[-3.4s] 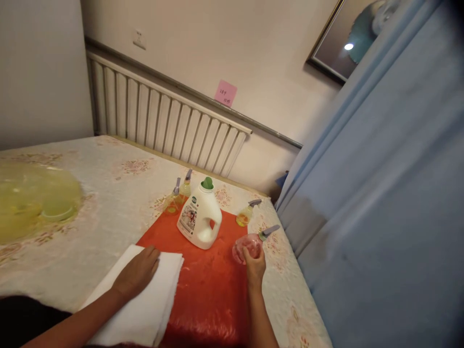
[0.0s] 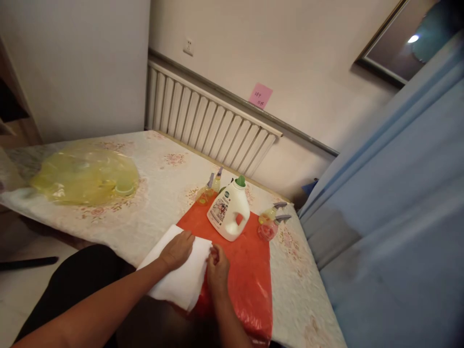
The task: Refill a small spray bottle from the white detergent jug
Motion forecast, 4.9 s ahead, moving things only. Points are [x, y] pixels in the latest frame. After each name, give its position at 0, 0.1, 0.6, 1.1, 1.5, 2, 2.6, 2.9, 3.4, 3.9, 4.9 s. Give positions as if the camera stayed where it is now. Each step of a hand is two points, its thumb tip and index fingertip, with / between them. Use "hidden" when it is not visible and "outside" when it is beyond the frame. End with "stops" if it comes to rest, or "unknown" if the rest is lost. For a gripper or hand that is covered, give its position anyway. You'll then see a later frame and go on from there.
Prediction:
yellow spray bottle: [206, 194] [206, 194] [206, 194] [206, 194] [206, 194] [208, 195] [199, 204] [203, 228] [212, 269] [211, 277] [204, 302]
grey spray head with dip tube: [211, 180] [211, 180] [211, 180] [211, 180] [211, 180] [210, 181] [198, 181] [206, 200] [212, 242] [221, 250] [227, 266]
left hand: [190, 244]/[193, 245] [190, 244]/[193, 245] [189, 243]/[191, 247] [190, 233]/[193, 233] [205, 200]/[201, 191] [209, 187]/[209, 186] [201, 191]/[199, 190] [210, 213]/[206, 208] [215, 254]/[208, 248] [211, 281]/[210, 257] [196, 343]/[213, 278]
right hand: [213, 256]/[213, 244] [205, 253]/[204, 240] [195, 251]/[190, 246] [195, 252]/[190, 244] [192, 250]/[191, 241] [193, 249]/[189, 243] [195, 253]/[191, 247] [195, 255]/[195, 250] [200, 276]/[222, 256] [202, 283]/[218, 265] [216, 274]/[215, 272]

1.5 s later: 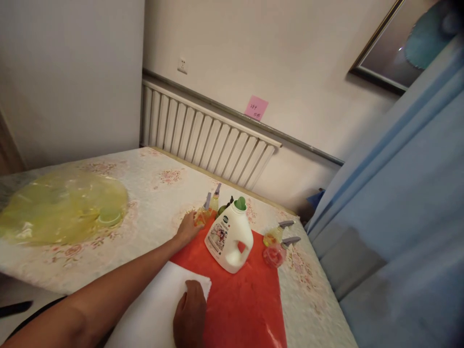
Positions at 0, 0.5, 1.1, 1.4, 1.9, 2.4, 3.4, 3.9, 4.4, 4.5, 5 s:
yellow spray bottle: [203, 217] [206, 218] [195, 232] [199, 265] [211, 326] [209, 339] outside outside outside outside outside
grey spray head with dip tube: [207, 201] [208, 202] [192, 206] [201, 231] [208, 295] [220, 302] [229, 334] outside [230, 342] [230, 341] outside
left hand: [202, 224]/[197, 214] [207, 209]/[207, 207] [196, 217]/[194, 215] [206, 246]/[201, 240] [213, 310]/[204, 301] outside/[206, 315] outside/[211, 347] outside outside outside outside
right hand: [187, 294]/[185, 282] [187, 293]/[183, 284] [189, 297]/[185, 288] [190, 301]/[190, 293] [195, 340]/[222, 302] outside/[218, 316] [214, 345]/[213, 337] outside unknown

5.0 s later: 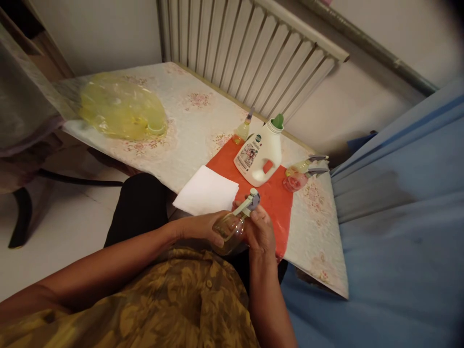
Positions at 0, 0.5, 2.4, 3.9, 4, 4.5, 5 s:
grey spray head with dip tube: [252, 201] [253, 209] [295, 211] [299, 215] stops
left hand: [226, 248]/[242, 229] [225, 250]/[243, 223] [220, 260]/[243, 229] [222, 256]/[242, 225] stops
right hand: [252, 210]/[248, 206] [248, 211]/[249, 208] [285, 212]/[290, 209] [290, 216]/[294, 215] stops

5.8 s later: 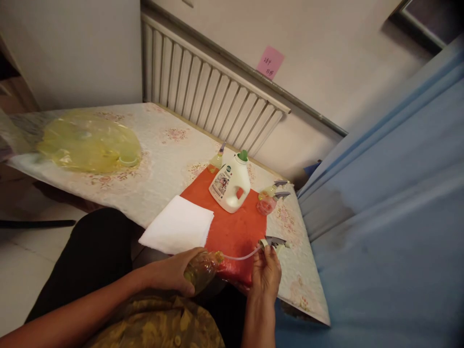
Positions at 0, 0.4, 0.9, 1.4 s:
yellow spray bottle: [202, 270] [202, 270] [201, 270] [196, 258]
left hand: [191, 295]/[215, 258] [192, 296]/[214, 259] [190, 295]/[213, 259] [184, 277]/[204, 244]

